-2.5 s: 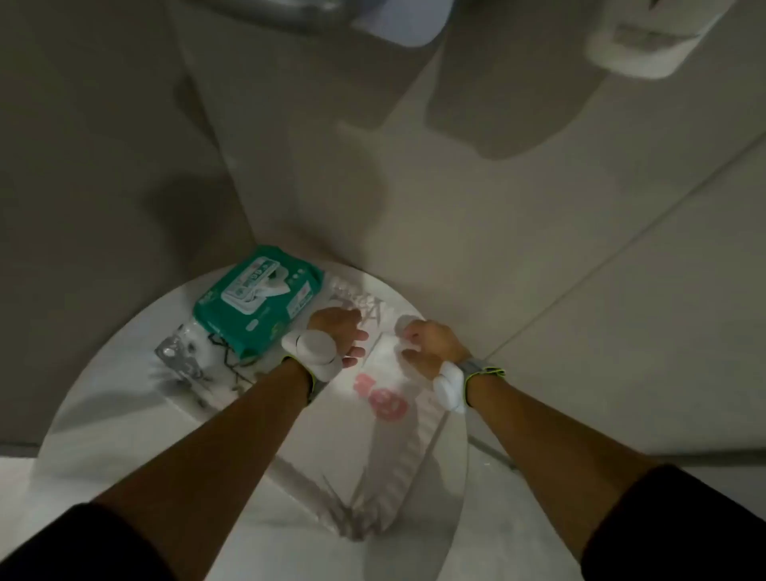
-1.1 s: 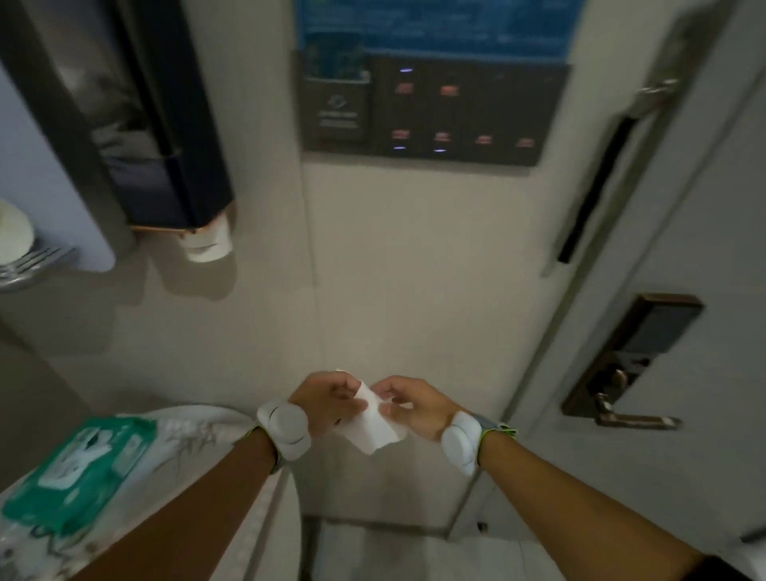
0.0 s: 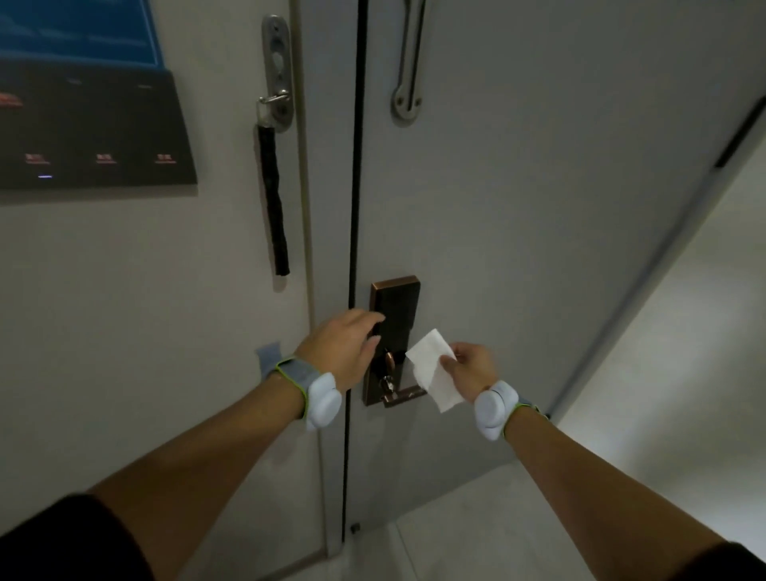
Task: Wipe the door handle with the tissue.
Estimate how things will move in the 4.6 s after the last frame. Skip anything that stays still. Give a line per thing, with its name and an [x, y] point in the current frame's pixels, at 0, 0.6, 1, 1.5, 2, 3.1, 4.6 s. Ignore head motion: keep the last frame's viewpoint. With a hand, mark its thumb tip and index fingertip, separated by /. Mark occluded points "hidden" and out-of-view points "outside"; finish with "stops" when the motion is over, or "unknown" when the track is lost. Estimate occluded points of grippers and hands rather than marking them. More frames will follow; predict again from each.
white tissue: [434, 369] [413, 374] [419, 383] [434, 391] [430, 389] [388, 390] [429, 381]
left hand: [376, 335]/[382, 314] [410, 317]/[422, 280] [413, 320]/[422, 280] [415, 321]/[422, 279] [414, 321]/[422, 280] stops
right hand: [445, 359]/[441, 361] [426, 373]/[419, 380] [419, 373]/[422, 387] [427, 380]/[428, 385] [429, 373]/[428, 383] [403, 392]/[381, 385] [435, 391]/[413, 379]

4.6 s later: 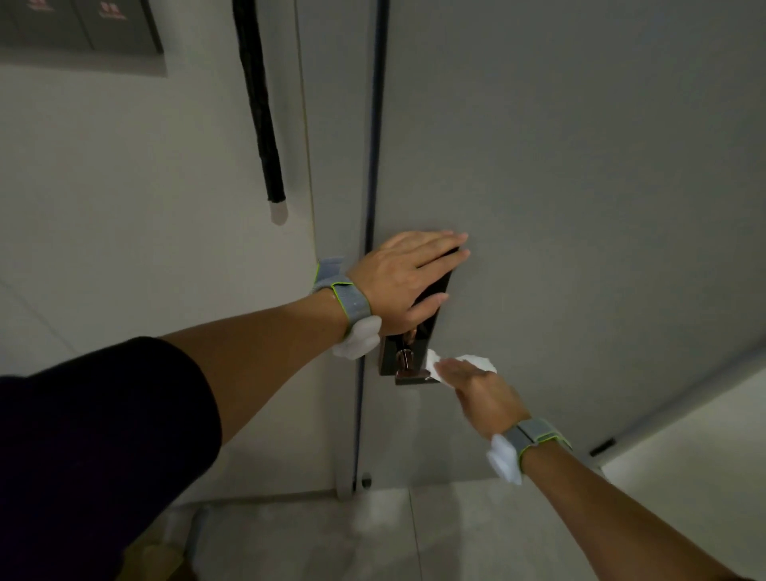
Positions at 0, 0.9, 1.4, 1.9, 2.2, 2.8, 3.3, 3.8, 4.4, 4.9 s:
white tissue: [455, 367] [454, 379] [428, 383] [470, 353] [402, 368] [396, 376] [416, 374] [444, 377] [439, 377] [417, 372]
right hand: [459, 379]/[437, 359] [456, 387]/[452, 370] [428, 387]/[430, 366] [483, 363]/[471, 350] [419, 369]/[402, 358] [410, 372]/[387, 367] [422, 365]/[414, 364] [461, 391]/[452, 373] [446, 384]/[446, 376] [422, 391]/[428, 376]

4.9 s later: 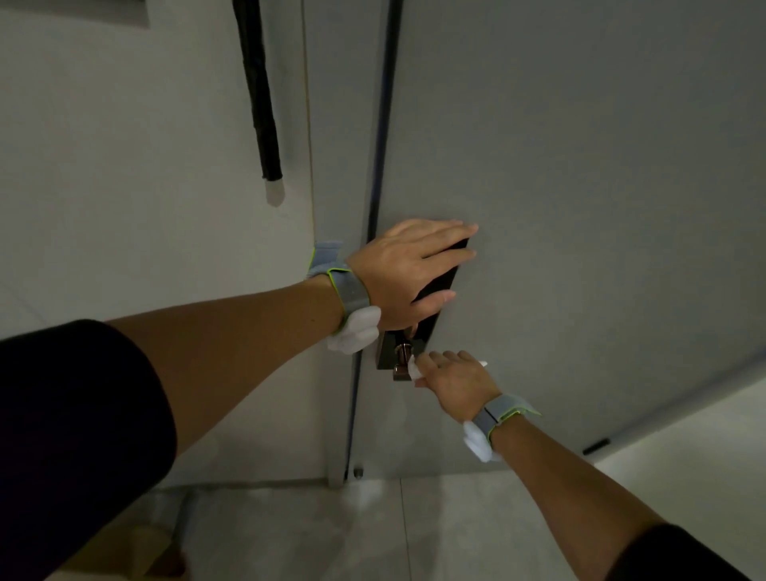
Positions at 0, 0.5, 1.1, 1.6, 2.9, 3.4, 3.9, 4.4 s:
white tissue: [418, 368] [455, 371] [465, 373] [442, 375] [473, 374] [393, 375] [421, 353] [396, 371]
right hand: [421, 387]/[428, 372] [455, 374]/[457, 362] [481, 353]/[468, 366] [459, 374]/[443, 368] [491, 375]/[474, 366] [396, 379]/[387, 366] [402, 379]/[404, 388] [398, 379]/[387, 373]

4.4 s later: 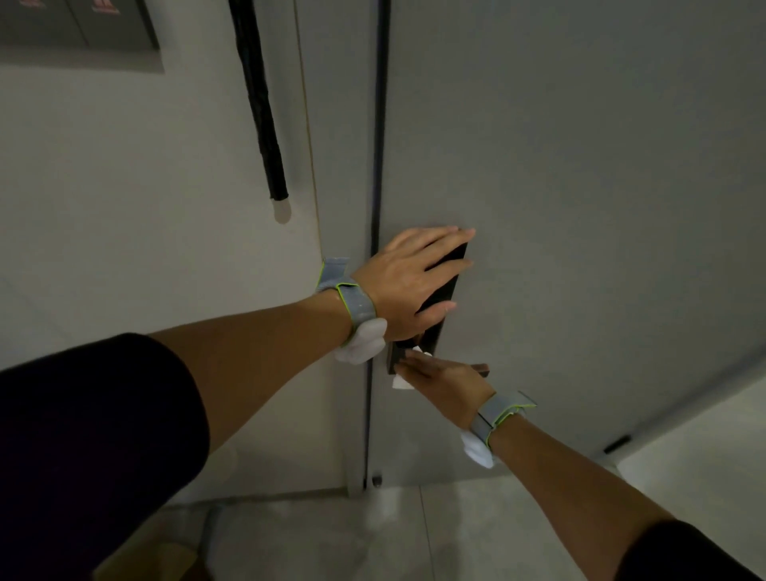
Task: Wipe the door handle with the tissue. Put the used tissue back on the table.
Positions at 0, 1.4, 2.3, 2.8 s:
white tissue: [406, 375] [58, 439] outside outside
left hand: [450, 300]/[462, 259] [28, 416]/[20, 418] outside outside
right hand: [408, 383]/[397, 377] [71, 382]/[85, 395] [2, 470]/outside outside

